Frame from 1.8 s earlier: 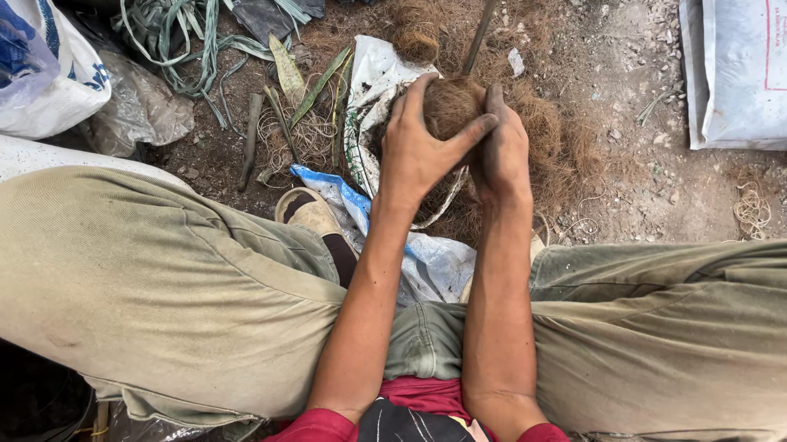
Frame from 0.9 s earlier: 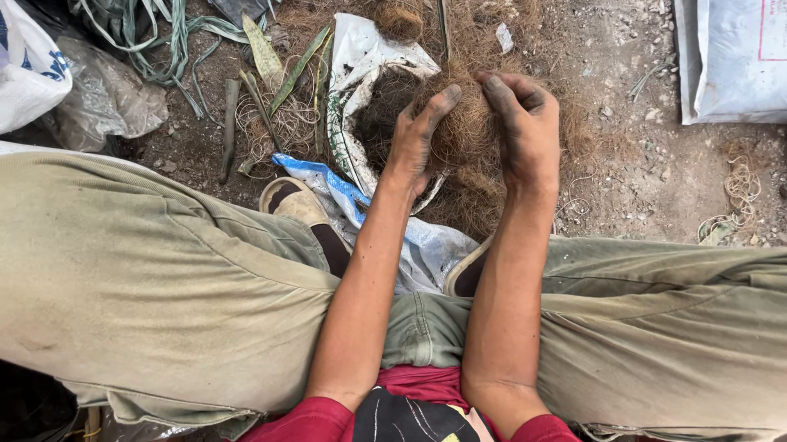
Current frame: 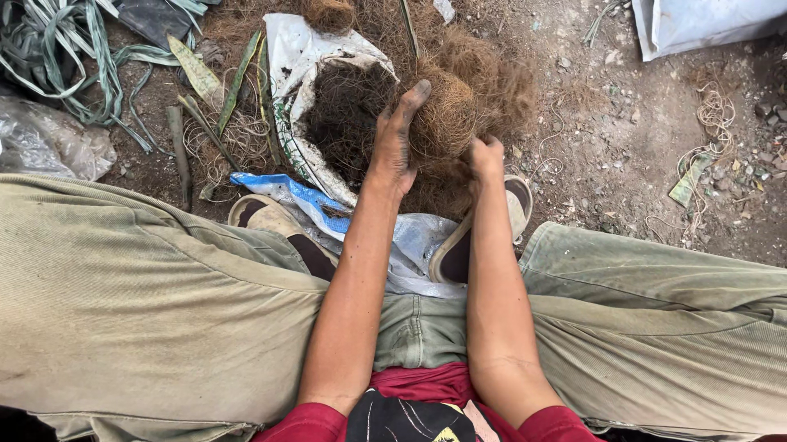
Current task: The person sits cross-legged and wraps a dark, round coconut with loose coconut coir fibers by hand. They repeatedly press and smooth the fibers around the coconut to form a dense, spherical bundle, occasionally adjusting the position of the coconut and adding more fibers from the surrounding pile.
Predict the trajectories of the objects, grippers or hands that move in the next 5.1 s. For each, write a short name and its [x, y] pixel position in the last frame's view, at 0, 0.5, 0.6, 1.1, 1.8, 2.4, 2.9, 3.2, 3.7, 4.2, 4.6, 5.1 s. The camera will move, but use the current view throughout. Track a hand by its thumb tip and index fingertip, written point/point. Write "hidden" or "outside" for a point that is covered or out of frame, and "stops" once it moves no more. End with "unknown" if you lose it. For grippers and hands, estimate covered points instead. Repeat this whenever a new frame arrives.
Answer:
coir-wrapped ball with plant stem: [443, 115] [429, 109] [422, 110] [417, 105] [418, 103] [406, 96] stops
clump of loose brown coir: [494, 83] [490, 51] [487, 34] [464, 38] [471, 49] [475, 58] [480, 53] stops
left hand: [416, 93]/[426, 82] [405, 89]/[416, 77] [396, 90]/[408, 76] [389, 92]/[400, 76] [386, 87]/[403, 72] [370, 87]/[384, 69] [374, 85]/[386, 71] stops
right hand: [469, 137]/[473, 134] [451, 101]/[467, 78] [469, 87]/[456, 74] [465, 102]/[468, 79] [490, 106]/[498, 97] [440, 130]/[449, 96] [473, 135]/[479, 134] [454, 149]/[462, 148] [483, 119]/[479, 128] [454, 146]/[471, 147] [476, 123]/[483, 129] [465, 123]/[471, 129]

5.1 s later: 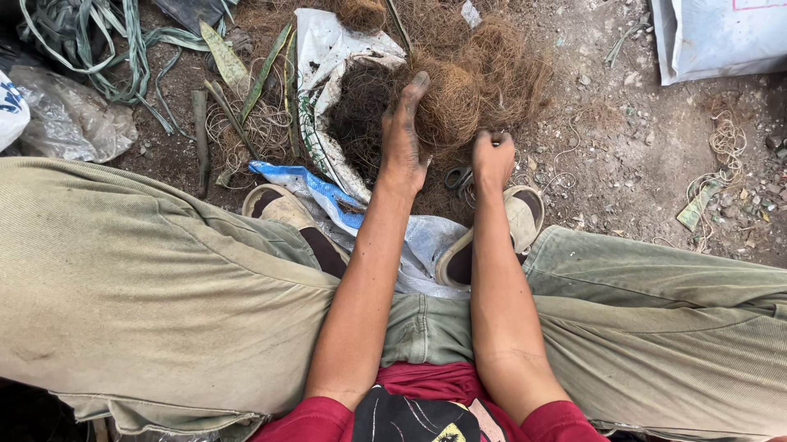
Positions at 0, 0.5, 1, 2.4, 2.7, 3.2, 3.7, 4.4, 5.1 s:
coir-wrapped ball with plant stem: [444, 104] [445, 102] [450, 103] [437, 119] [413, 109] [448, 101] [466, 125] [442, 90] [430, 94]
length of pale twine: [496, 139] [540, 106] [612, 52] [488, 85] [424, 99] [469, 124] [494, 125] [461, 115] [443, 96]
left hand: [414, 88]/[425, 76] [417, 89]/[422, 73] [409, 76]/[446, 57] [444, 103]/[411, 87] [401, 89]/[366, 107] [416, 84]/[424, 62] [474, 107]/[455, 89] [405, 80]/[408, 62] [429, 74]/[388, 70]
right hand: [485, 135]/[490, 141] [591, 89]/[572, 96] [648, 68]/[639, 38] [492, 81]/[480, 110] [419, 130]/[413, 142] [465, 138]/[460, 142] [520, 82]/[509, 103] [462, 130]/[456, 131] [450, 140]/[446, 150]

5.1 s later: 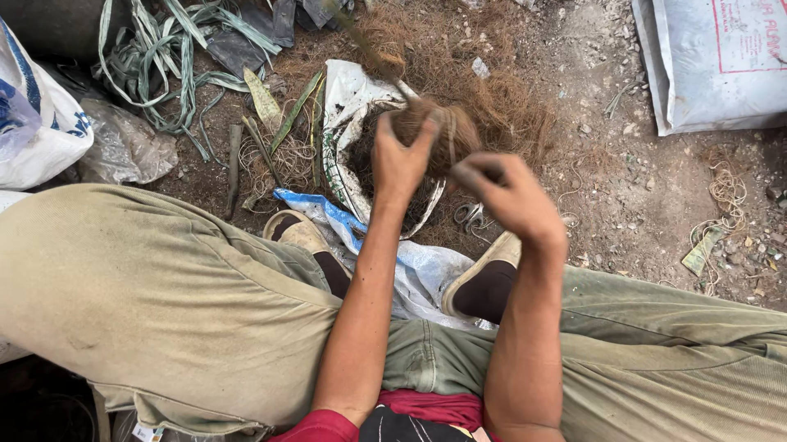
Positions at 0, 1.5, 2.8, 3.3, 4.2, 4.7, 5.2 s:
coir-wrapped ball with plant stem: [440, 138] [460, 148] [406, 125] [405, 128] [400, 117] stops
length of pale twine: [451, 139] [462, 153] [410, 109] [408, 117] [393, 113] [401, 115] [400, 113]
left hand: [440, 121]/[405, 117] [443, 126]/[416, 107] [362, 118]/[372, 100] [361, 119]/[376, 101] [408, 121]/[375, 80] [414, 126]/[379, 82] [410, 122]/[379, 88]
right hand: [457, 175]/[453, 184] [490, 127]/[487, 136] [447, 108]/[463, 85] [493, 109]/[497, 121] [425, 119]/[430, 113] [426, 121]/[433, 118] [422, 117]/[427, 107]

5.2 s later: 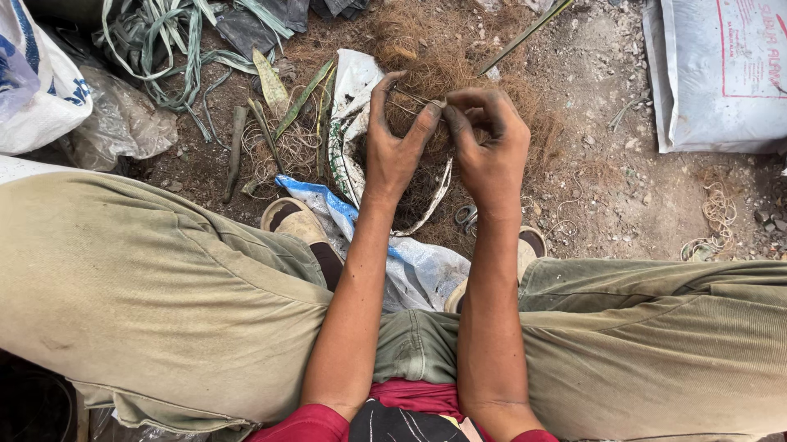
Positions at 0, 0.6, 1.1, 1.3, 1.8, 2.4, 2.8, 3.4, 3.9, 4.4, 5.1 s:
coir-wrapped ball with plant stem: [424, 113] [424, 120] [424, 115] [424, 114] [436, 123] [435, 113] [443, 122] [411, 76] [398, 76] [444, 65] [444, 65]
length of pale twine: [424, 103] [423, 109] [422, 106] [424, 103] [431, 113] [428, 105] [445, 124] [403, 64] [394, 73] [444, 55] [444, 55]
left hand: [433, 114]/[401, 77] [437, 116]/[404, 80] [429, 112]/[398, 82] [432, 114]/[400, 84] [450, 129]/[413, 82] [418, 120]/[397, 92] [423, 122]/[394, 106] [373, 147]/[357, 137] [344, 144]/[330, 135] [304, 135]/[299, 132] [301, 141]/[302, 138]
right hand: [447, 109]/[453, 99] [454, 119]/[456, 126] [445, 114]/[452, 113] [453, 110]/[458, 109] [454, 117]/[458, 113] [455, 112]/[475, 98] [439, 130]/[465, 114] [394, 71]/[422, 52] [382, 81]/[397, 58] [308, 142]/[302, 128] [314, 159]/[299, 152]

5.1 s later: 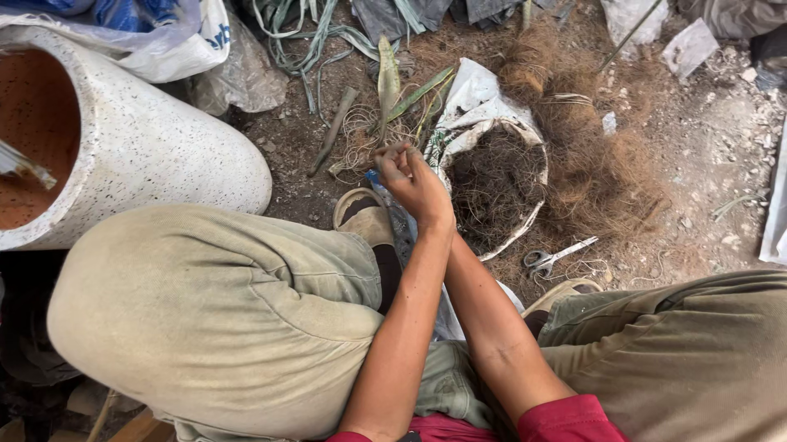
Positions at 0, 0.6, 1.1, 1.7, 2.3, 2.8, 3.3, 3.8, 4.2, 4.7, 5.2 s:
slim dark green leaf cutting: [381, 133] [402, 122] [403, 113] [505, 95] [456, 97] [468, 102] [618, 90] [622, 106] [677, 107] [727, 144] [746, 196]
clump of dark fibrous soil: hidden hidden hidden hidden [516, 146] [536, 148] [557, 183] [563, 186] [566, 190] [577, 199] [570, 193]
left hand: [410, 148]/[410, 144] [415, 146]/[411, 141] [397, 146]/[392, 139] [480, 151]/[474, 132] [463, 143]/[454, 128] [474, 139]/[468, 124] [549, 149]/[557, 123] [551, 165]/[553, 138] [563, 172]/[569, 147] [551, 139]/[549, 127] [505, 126]/[514, 116]
right hand: [408, 163]/[396, 153] [403, 143]/[393, 124] [399, 116]/[401, 108] [482, 118]/[495, 112] [496, 176]/[517, 140] [539, 162]/[546, 158] [568, 203]/[571, 188] [586, 199]/[594, 181] [555, 205]/[569, 189] [586, 183]/[580, 180] [598, 175]/[593, 174]

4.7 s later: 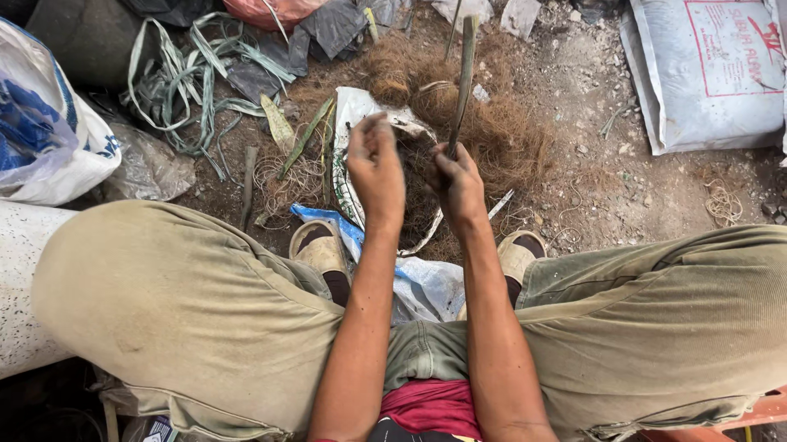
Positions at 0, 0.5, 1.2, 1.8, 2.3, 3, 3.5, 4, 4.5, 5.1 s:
slim dark green leaf cutting: [464, 83] [507, 115] [495, 101] [490, 99] [462, 109] [481, 119] [501, 119] [457, 120] [466, 118] [473, 105]
clump of dark fibrous soil: [440, 169] [435, 167] [442, 174] [445, 162] [416, 154] [418, 155] [416, 157] [407, 154] [410, 153] [415, 158]
left hand: [384, 128]/[385, 120] [345, 131]/[353, 121] [376, 146]/[348, 137] [391, 136]/[379, 129] [400, 140]/[399, 138] [407, 164]/[387, 141] [384, 161]/[364, 147] [391, 149]/[373, 134] [390, 145]/[379, 136] [408, 147]/[397, 135]
right hand: [440, 153]/[436, 153] [449, 144]/[447, 145] [459, 140]/[442, 157] [449, 150]/[448, 148] [438, 152]/[431, 152] [431, 157]/[441, 147] [445, 153]/[457, 148] [432, 165]/[435, 160] [437, 166]/[443, 152] [431, 151]/[434, 132]

